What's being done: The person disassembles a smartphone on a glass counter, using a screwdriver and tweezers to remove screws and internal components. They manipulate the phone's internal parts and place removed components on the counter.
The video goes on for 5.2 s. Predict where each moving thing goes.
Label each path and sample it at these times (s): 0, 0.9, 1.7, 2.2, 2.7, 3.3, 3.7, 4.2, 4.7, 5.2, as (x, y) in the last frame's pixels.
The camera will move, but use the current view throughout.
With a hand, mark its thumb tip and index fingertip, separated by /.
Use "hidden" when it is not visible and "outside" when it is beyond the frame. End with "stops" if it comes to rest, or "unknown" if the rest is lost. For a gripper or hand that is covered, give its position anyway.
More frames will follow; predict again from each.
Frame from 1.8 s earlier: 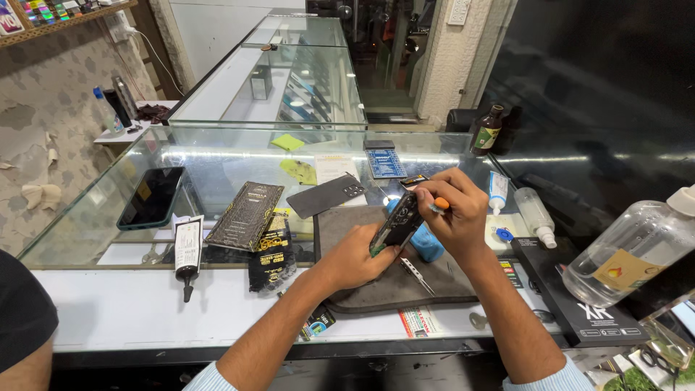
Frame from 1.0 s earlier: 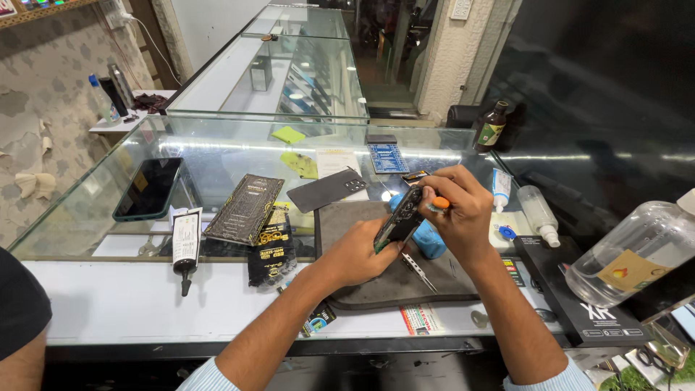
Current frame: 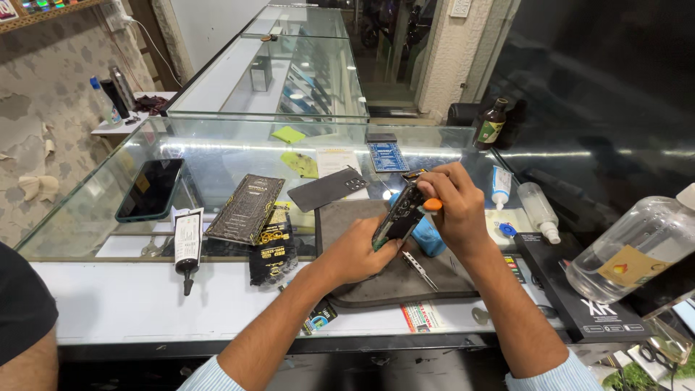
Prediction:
orange toothbrush: (434, 204) (435, 206) (442, 206) (442, 207) (433, 206) (444, 217) (453, 219) (450, 216) (451, 217) (466, 193)
right hand: (420, 183)/(422, 178) (424, 182)/(423, 176) (419, 183)/(423, 182) (422, 183)/(423, 181) (421, 183)/(422, 179) (428, 186)/(425, 178) (429, 189)/(434, 183) (425, 191)/(435, 186) (439, 189)/(438, 188) (439, 173)/(448, 182)

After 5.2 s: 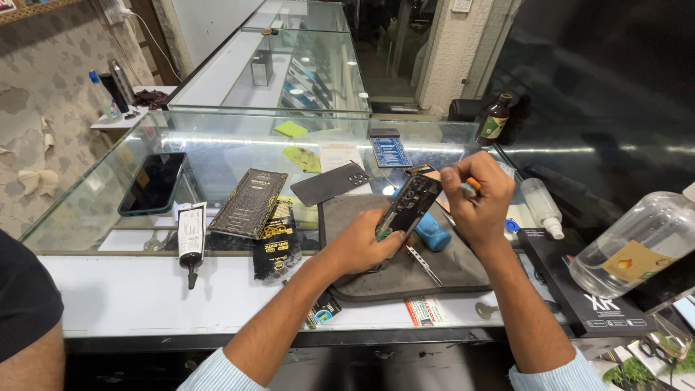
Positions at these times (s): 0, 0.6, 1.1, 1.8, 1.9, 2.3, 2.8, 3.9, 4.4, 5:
orange toothbrush: (472, 187) (454, 204) (446, 199) (452, 212) (451, 213) (453, 210) (452, 206) (445, 203) stops
right hand: (445, 167)/(454, 176) (429, 176)/(434, 175) (433, 176)/(433, 169) (431, 180)/(431, 172) (431, 180)/(431, 175) (431, 178)/(435, 174) (434, 178)/(442, 177) (425, 172)/(426, 169) stops

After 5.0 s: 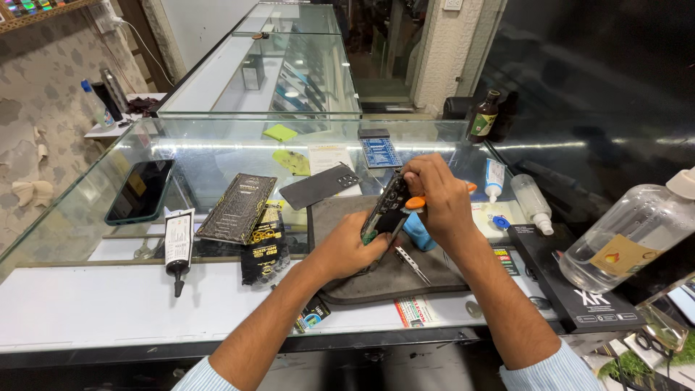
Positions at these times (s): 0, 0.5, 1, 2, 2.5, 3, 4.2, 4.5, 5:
opened smartphone with exposed internals: (387, 211) (386, 210) (377, 217) (369, 216) (367, 216) (371, 218) (339, 205) stops
orange toothbrush: (426, 200) (421, 203) (467, 195) (513, 205) (445, 167) (429, 174) (482, 246) stops
silver metal tweezers: (413, 265) (413, 265) (413, 265) (413, 265) (413, 265) (413, 265) (413, 265) (391, 253) (434, 220)
left hand: (386, 240)/(390, 241) (386, 239)/(389, 240) (380, 233)/(389, 231) (375, 226)/(382, 219) (374, 228)/(383, 222) (378, 231)/(387, 225) (349, 207)/(358, 203) (346, 209)/(347, 198) (350, 203)/(351, 195)
right hand: (407, 173)/(409, 169) (411, 185)/(407, 168) (450, 170)/(453, 171) (428, 168)/(429, 152) (422, 169)/(426, 158) (410, 175)/(407, 176) (476, 276)/(468, 262) (410, 274)/(415, 255) (410, 236)/(417, 216)

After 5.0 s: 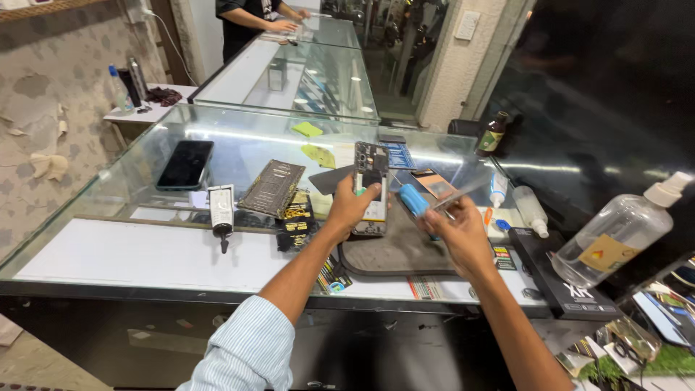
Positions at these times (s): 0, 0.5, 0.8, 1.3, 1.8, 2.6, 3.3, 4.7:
opened smartphone with exposed internals: (370, 188) (370, 182) (367, 180) (372, 177) (377, 180) (381, 191) (371, 194) (366, 232)
silver metal tweezers: (456, 195) (437, 170) (426, 171) (428, 180) (430, 184) (440, 173) (460, 183) (454, 244)
left hand: (379, 185)/(379, 180) (377, 180)/(376, 172) (376, 177)/(376, 169) (379, 178)/(379, 170) (383, 181)/(383, 173) (389, 190)/(389, 183) (383, 190)/(382, 180) (379, 224)/(371, 225)
right hand: (431, 214)/(437, 199) (416, 153)/(409, 148) (406, 158)/(401, 148) (401, 162)/(399, 150) (400, 159)/(399, 148) (404, 156)/(401, 147) (423, 160)/(417, 155) (423, 231)/(419, 219)

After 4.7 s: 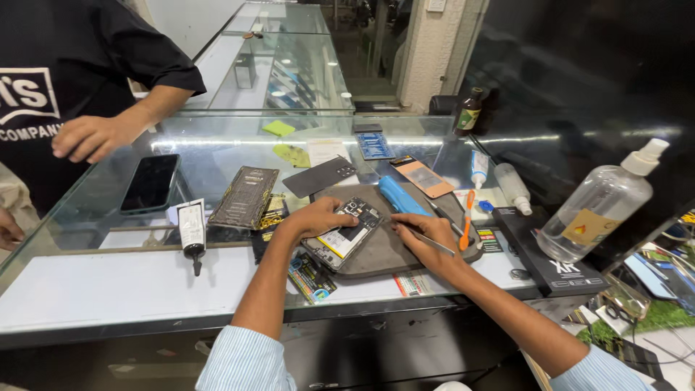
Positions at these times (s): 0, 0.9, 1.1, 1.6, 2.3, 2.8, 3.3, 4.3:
opened smartphone with exposed internals: (344, 232) (337, 232) (340, 232) (338, 231) (343, 233) (344, 232) (341, 233) (332, 188)
silver metal tweezers: (427, 240) (388, 217) (394, 216) (397, 212) (409, 210) (404, 215) (397, 223) (410, 209)
left hand: (355, 224)/(349, 225) (352, 224)/(349, 222) (352, 224)/(347, 224) (353, 223)/(350, 220) (357, 226)/(350, 214) (358, 225)/(339, 193) (356, 226)/(334, 185) (323, 176)/(305, 148)
right hand: (399, 227)/(394, 215) (364, 207)/(360, 197) (368, 204)/(362, 195) (370, 201)/(365, 195) (372, 200)/(363, 198) (370, 205)/(361, 196) (361, 215)/(351, 205) (386, 188)/(387, 175)

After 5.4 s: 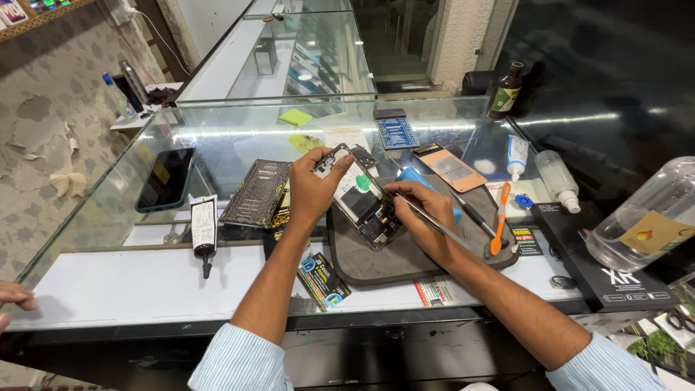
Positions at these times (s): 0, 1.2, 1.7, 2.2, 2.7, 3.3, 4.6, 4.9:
opened smartphone with exposed internals: (358, 198) (366, 203) (368, 202) (365, 205) (365, 203) (371, 198) (374, 196) (341, 191)
silver metal tweezers: (432, 220) (416, 196) (419, 202) (415, 214) (408, 227) (425, 192) (428, 181) (443, 189)
left hand: (352, 158)/(343, 160) (373, 178)/(359, 161) (372, 176)/(359, 160) (374, 178)/(358, 161) (368, 185)/(356, 162) (366, 174)/(362, 157) (362, 171)/(357, 154) (350, 160)/(347, 151)
right hand: (397, 201)/(389, 188) (388, 174)/(381, 159) (383, 174)/(378, 153) (376, 181)/(373, 158) (365, 193)/(360, 169) (392, 162)/(388, 147) (400, 156)/(409, 153) (403, 159)/(408, 151)

